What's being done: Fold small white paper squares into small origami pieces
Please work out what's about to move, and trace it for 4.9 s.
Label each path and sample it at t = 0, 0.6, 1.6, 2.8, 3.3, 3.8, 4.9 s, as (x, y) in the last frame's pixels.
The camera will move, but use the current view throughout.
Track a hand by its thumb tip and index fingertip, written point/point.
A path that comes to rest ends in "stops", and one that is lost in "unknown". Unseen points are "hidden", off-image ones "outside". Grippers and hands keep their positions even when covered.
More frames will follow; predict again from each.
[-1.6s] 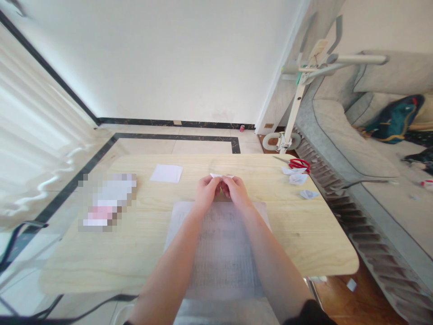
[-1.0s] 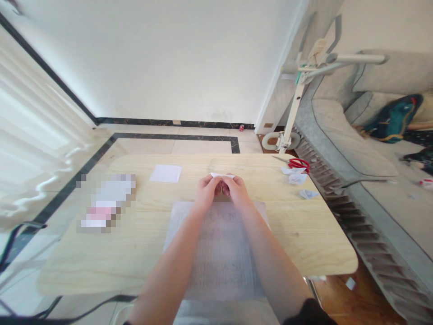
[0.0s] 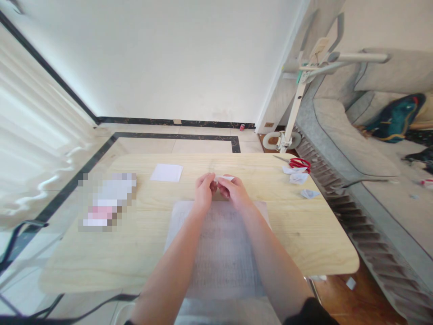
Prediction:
left hand: (214, 174)/(213, 186) (218, 176)/(218, 188) (215, 174)/(215, 190) (222, 174)/(224, 184) (223, 175)/(227, 176) stops
right hand: (219, 178)/(220, 187) (221, 177)/(225, 185) (226, 172)/(227, 186) (231, 170)/(227, 172) (229, 176)/(227, 172) (229, 178)/(227, 173) (226, 176)/(225, 170)

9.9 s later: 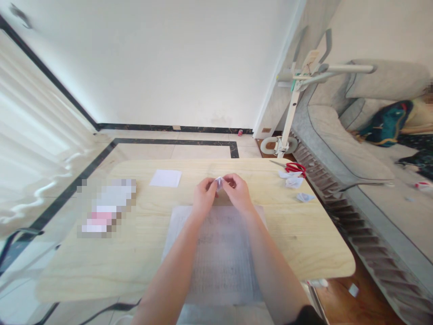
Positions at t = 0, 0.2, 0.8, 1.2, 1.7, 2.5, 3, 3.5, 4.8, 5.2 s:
left hand: (217, 182)/(220, 185) (218, 182)/(221, 185) (220, 184)/(221, 185) (225, 183)/(224, 181) (220, 180)/(224, 183) (220, 180)/(219, 178) (214, 177)/(213, 180) (217, 180)/(217, 183) stops

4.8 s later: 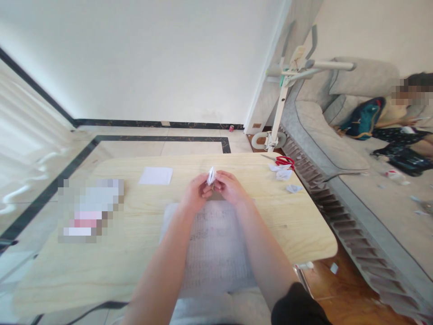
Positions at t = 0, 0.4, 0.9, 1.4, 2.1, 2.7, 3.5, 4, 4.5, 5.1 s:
folded white origami piece: (212, 176) (212, 177) (210, 176) (206, 174) (217, 175) (298, 185) stops
left hand: (210, 175)/(211, 180) (210, 175)/(211, 179) (207, 173)/(206, 178) (202, 170)/(203, 176) (207, 172)/(210, 175) stops
right hand: (216, 176)/(217, 180) (215, 176)/(217, 181) (216, 174)/(215, 179) (208, 174)/(206, 173) (219, 177)/(223, 179) (302, 182)/(300, 184) (298, 181)/(298, 186) (299, 183)/(297, 187) (296, 185)/(296, 189) (297, 187)/(294, 189)

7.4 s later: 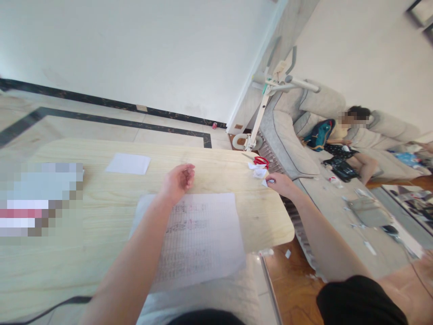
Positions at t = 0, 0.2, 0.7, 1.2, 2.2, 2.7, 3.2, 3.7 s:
left hand: (189, 167)/(192, 168) (188, 166)/(192, 168) (190, 166)/(192, 168) (182, 163)/(183, 167) (174, 159)/(179, 156) stops
right hand: (268, 183)/(265, 182) (269, 182)/(266, 181) (257, 174)/(254, 172) (193, 157)/(188, 155) (141, 168)/(148, 159) (144, 165)/(146, 155) (141, 158)/(142, 157) (141, 158)/(143, 158)

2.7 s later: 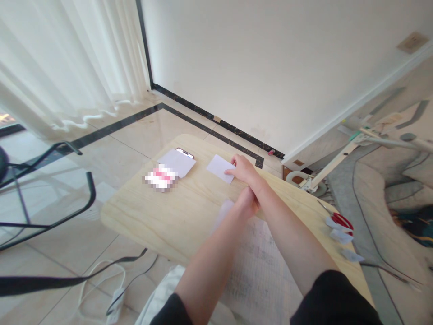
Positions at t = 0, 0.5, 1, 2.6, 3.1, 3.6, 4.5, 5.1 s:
small white paper square: (221, 168) (221, 168) (221, 168) (217, 171) (218, 167) (233, 152) (273, 191) (274, 191)
left hand: (258, 179)/(263, 179) (258, 181)/(262, 182) (258, 181)/(263, 182) (254, 161)/(259, 164) unknown
right hand: (226, 173)/(231, 165) (228, 166)/(229, 166) (228, 166)/(228, 166) (220, 179)/(220, 174) (223, 173)/(224, 176) (237, 155)/(237, 159) (282, 192)/(277, 193) (291, 195)/(287, 191)

